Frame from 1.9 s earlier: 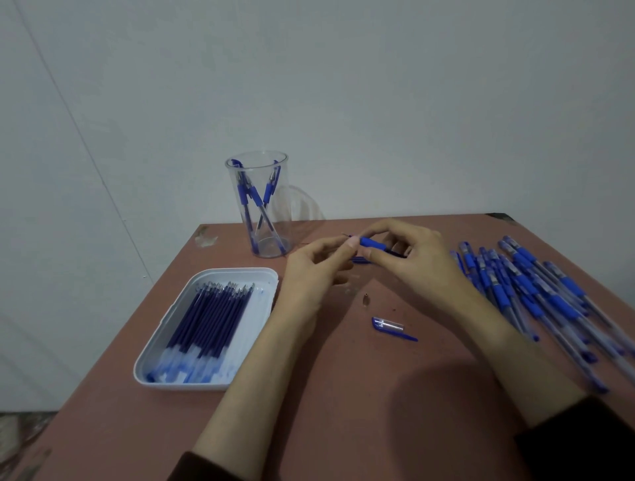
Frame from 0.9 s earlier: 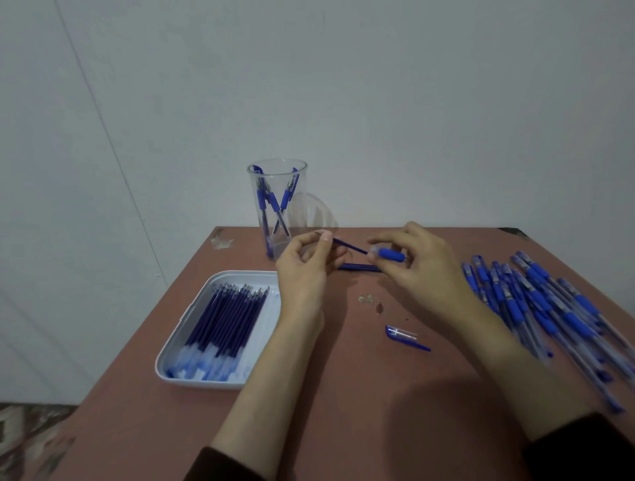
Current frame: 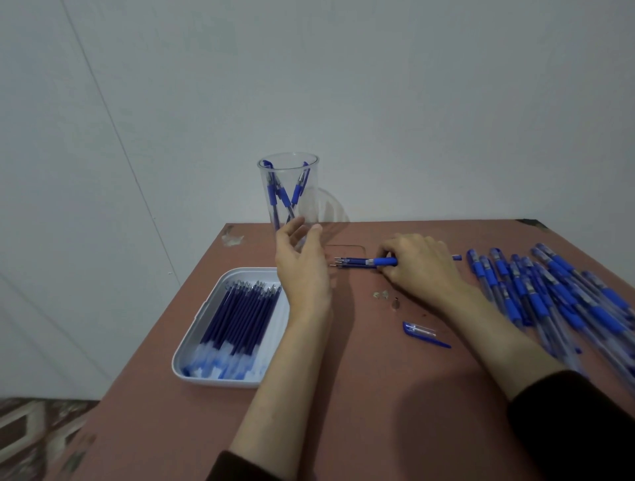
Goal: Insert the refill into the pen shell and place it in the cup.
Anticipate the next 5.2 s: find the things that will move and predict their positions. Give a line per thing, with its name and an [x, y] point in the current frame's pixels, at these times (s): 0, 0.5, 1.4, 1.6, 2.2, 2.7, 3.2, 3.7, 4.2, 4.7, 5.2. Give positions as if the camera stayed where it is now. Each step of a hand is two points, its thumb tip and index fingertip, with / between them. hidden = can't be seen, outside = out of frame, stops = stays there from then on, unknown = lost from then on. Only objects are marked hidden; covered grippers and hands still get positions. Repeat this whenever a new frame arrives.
clear pen shell with blue grip: [395, 261] [393, 264] [413, 262] [410, 268] [363, 302] [411, 248] [420, 239] [419, 244] [420, 249] [412, 248] [429, 242]
blue ink refill: hidden [261, 327] [370, 277] [364, 297] [323, 302] [370, 234] [343, 233] [337, 231] [342, 234] [348, 235] [428, 236]
left hand: [315, 224]/[306, 213] [269, 289]/[267, 288] [350, 254]/[359, 239] [355, 264]/[365, 255] [308, 226]/[317, 205] [335, 223]/[319, 215] [324, 224]/[330, 230] [317, 223]/[323, 227] [320, 224]/[328, 230] [325, 223]/[333, 232] [403, 288]/[404, 272]
right hand: [383, 255]/[377, 258] [375, 262]/[369, 262] [379, 262]/[386, 262] [386, 267]/[390, 273] [334, 304]/[355, 307] [386, 240]/[386, 249] [402, 232]/[392, 230] [405, 242]/[390, 238] [409, 247]/[390, 239] [395, 250]/[384, 243] [424, 215]/[414, 210]

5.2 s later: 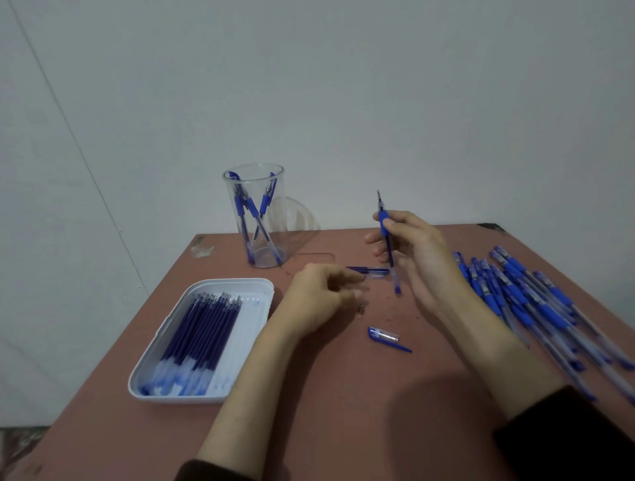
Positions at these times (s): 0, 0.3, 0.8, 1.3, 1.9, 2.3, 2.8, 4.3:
clear pen shell with blue grip: [389, 249] [390, 249] [367, 253] [350, 252] [355, 271] [362, 277] [394, 258] [381, 264]
small metal pen tip: [360, 309] [360, 302] [326, 240] [327, 239] [326, 237] [328, 233] [378, 208] hidden
clear pen cap with blue clip: [386, 338] [386, 338] [386, 338] [386, 338] [386, 338] [386, 338] [386, 338] [336, 268]
left hand: [367, 294]/[368, 278] [364, 289]/[369, 283] [327, 242]/[328, 235] [330, 240]/[311, 218] [338, 226]/[346, 234] [330, 231]/[342, 239] [382, 285]/[381, 274] [350, 269]/[346, 261]
right hand: [384, 223]/[374, 218] [381, 227]/[373, 222] [355, 251]/[349, 249] [345, 249]/[336, 253] [338, 249]/[329, 261] [343, 251]/[325, 258] [386, 229]/[369, 230] [358, 268]/[343, 262]

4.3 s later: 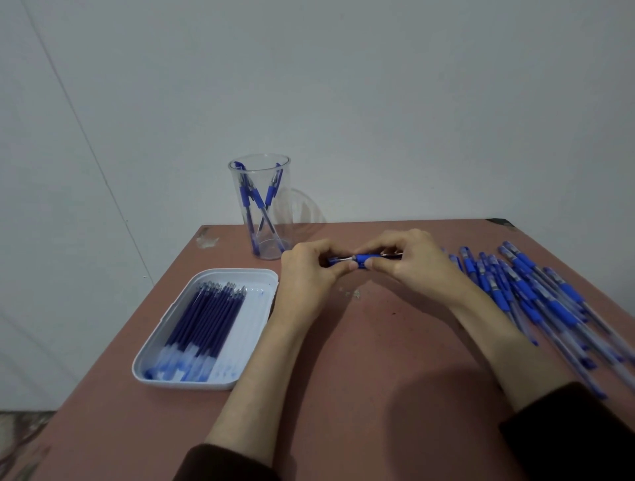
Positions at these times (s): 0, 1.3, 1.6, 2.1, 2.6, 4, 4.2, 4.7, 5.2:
clear pen shell with blue grip: [387, 257] [350, 249] [271, 106] [262, 188] [261, 202] hidden hidden hidden hidden
clear pen cap with blue clip: [341, 260] [321, 242] [275, 41] [246, 152] [245, 171] hidden hidden hidden hidden
clear pen shell with blue grip: hidden hidden hidden hidden hidden [450, 289] [449, 281] [446, 273] [381, 263]
clear pen cap with blue clip: hidden hidden hidden hidden hidden hidden hidden [443, 242] [332, 255]
left hand: [356, 261]/[352, 253] [314, 208]/[311, 203] [281, 193]/[221, 151] [283, 193]/[233, 158] [285, 191]/[228, 161] [362, 276]/[373, 257] [359, 276]/[370, 256] [357, 269]/[367, 253] [337, 241]/[343, 235]
right hand: [363, 261]/[349, 254] [340, 251]/[324, 242] [274, 84]/[274, 67] [253, 160]/[249, 153] [252, 151]/[248, 144] [449, 255]/[454, 252] [445, 257]/[451, 253] [439, 255]/[456, 255] [369, 267]/[359, 255]

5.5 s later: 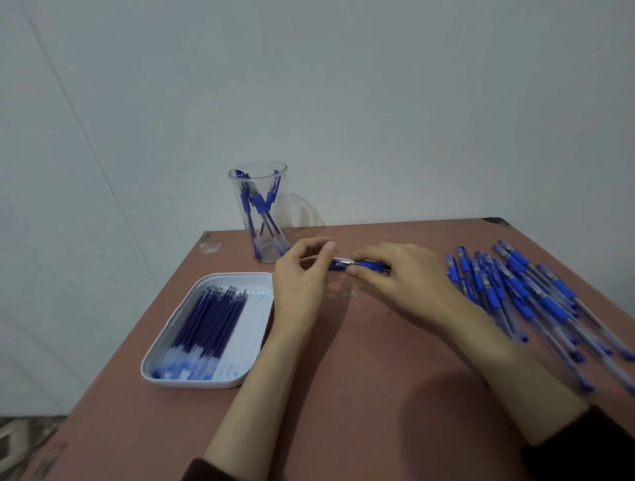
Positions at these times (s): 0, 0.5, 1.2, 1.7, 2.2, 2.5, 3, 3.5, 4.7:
clear pen shell with blue grip: [384, 268] [392, 272] [400, 254] [384, 284] [385, 269] [384, 268] [389, 260] [399, 252] [379, 254]
clear pen cap with blue clip: [339, 262] [355, 266] [379, 330] stops
small metal pen tip: hidden hidden [368, 238] [350, 239] [355, 236] [353, 241] [336, 252] [362, 310] [360, 307]
blue ink refill: hidden hidden hidden hidden hidden hidden [369, 253] [382, 246] [334, 252]
left hand: [332, 244]/[336, 240] [351, 260]/[357, 253] [382, 315]/[378, 310] [352, 243]/[365, 243] [348, 238]/[341, 223] [351, 248]/[345, 227] [340, 247]/[340, 243] [363, 309]/[372, 294] [309, 238]/[312, 240]
right hand: [347, 265]/[346, 258] [355, 263]/[350, 262] [378, 249]/[377, 251] [363, 249]/[353, 272] [364, 241]/[352, 260] [361, 247]/[351, 261] [370, 257]/[372, 266] [380, 248]/[381, 257] [350, 248]/[353, 256]

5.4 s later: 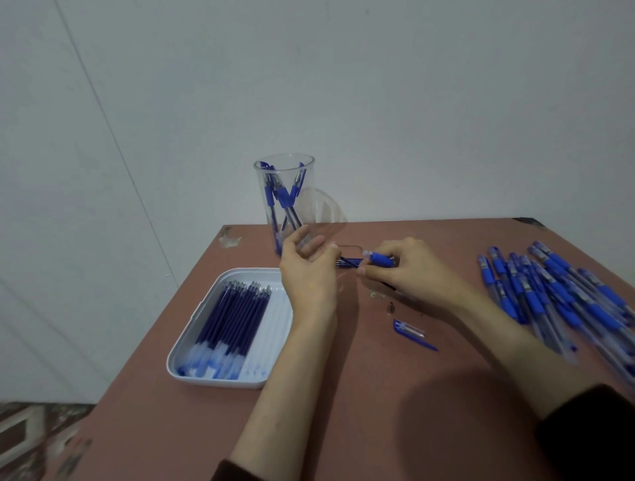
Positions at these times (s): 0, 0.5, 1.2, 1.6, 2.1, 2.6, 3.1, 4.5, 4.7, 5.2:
clear pen shell with blue grip: [392, 263] [387, 263] [386, 270] [384, 269] [399, 247] [412, 252] [415, 249] [432, 244] [430, 245] [412, 244]
small metal pen tip: [391, 308] [391, 308] [391, 308] [391, 308] [391, 308] [391, 308] [391, 308] [391, 308] [393, 306] [370, 232]
blue ink refill: hidden hidden hidden [264, 323] [336, 240] [327, 231] [333, 231] [432, 238] [429, 239] hidden
left hand: [334, 247]/[311, 224] [316, 244]/[303, 220] [264, 285]/[262, 285] [257, 313]/[248, 327] [334, 226]/[332, 216] [326, 227]/[322, 220] [328, 227]/[323, 217] [391, 304]/[404, 292] [396, 295]/[402, 292] [371, 234]/[374, 228]
right hand: [355, 268]/[367, 281] [368, 262]/[364, 267] [368, 268]/[362, 270] [365, 270]/[367, 277] [372, 249]/[372, 243] [391, 247]/[382, 246] [395, 245]/[382, 242] [429, 212]/[409, 209] [423, 215]/[404, 212] [394, 243]/[384, 242]

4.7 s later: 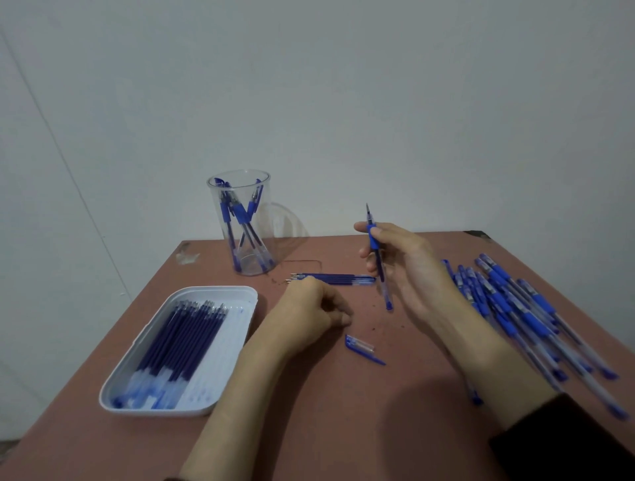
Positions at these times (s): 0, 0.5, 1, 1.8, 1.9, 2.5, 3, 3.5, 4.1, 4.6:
clear pen shell with blue grip: [378, 261] [361, 260] [353, 262] [358, 284] [358, 285] [386, 279] [374, 252] [382, 262] [376, 265] [383, 266]
clear pen cap with blue clip: [362, 347] [362, 347] [362, 347] [362, 347] [362, 347] [362, 347] [330, 285] [320, 272] [327, 275] [353, 268]
small metal pen tip: [346, 321] [321, 249] [324, 252] [324, 243] [325, 244] [358, 234] [349, 243] [342, 267] hidden hidden
left hand: [349, 311]/[355, 307] [322, 251]/[325, 245] [328, 257]/[324, 238] [335, 233]/[338, 244] [331, 240]/[341, 248] [360, 282]/[351, 266] [344, 287]/[341, 282] [329, 272]/[329, 262] [338, 274]/[338, 265] [353, 289]/[352, 264]
right hand: [371, 232]/[353, 229] [345, 259]/[334, 258] [339, 260]/[333, 259] [338, 251]/[326, 264] [337, 253]/[324, 265] [366, 245]/[354, 254] [363, 254]/[356, 251] [360, 267]/[351, 268] [352, 270]/[339, 271] [333, 260]/[362, 277]

